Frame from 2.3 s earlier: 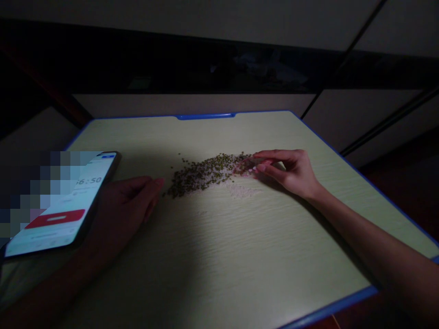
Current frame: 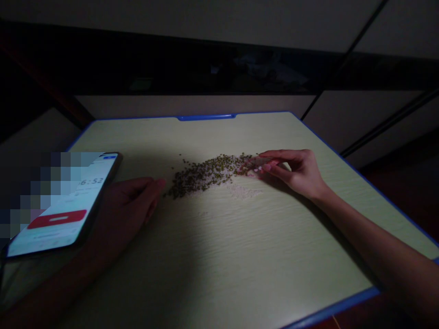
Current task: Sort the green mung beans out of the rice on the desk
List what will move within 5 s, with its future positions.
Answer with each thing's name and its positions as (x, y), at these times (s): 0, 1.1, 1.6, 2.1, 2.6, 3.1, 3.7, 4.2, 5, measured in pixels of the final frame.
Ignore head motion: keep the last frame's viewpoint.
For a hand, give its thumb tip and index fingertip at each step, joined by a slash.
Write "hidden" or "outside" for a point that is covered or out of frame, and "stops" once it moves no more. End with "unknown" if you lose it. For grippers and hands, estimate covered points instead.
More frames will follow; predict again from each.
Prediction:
right hand: (264, 166)/(255, 159) (262, 169)/(255, 160) (265, 166)/(257, 158) (263, 166)/(256, 159) (262, 166)/(254, 158) (260, 168)/(252, 160) (260, 171)/(251, 161) (258, 173)/(250, 165) (263, 169)/(254, 160)

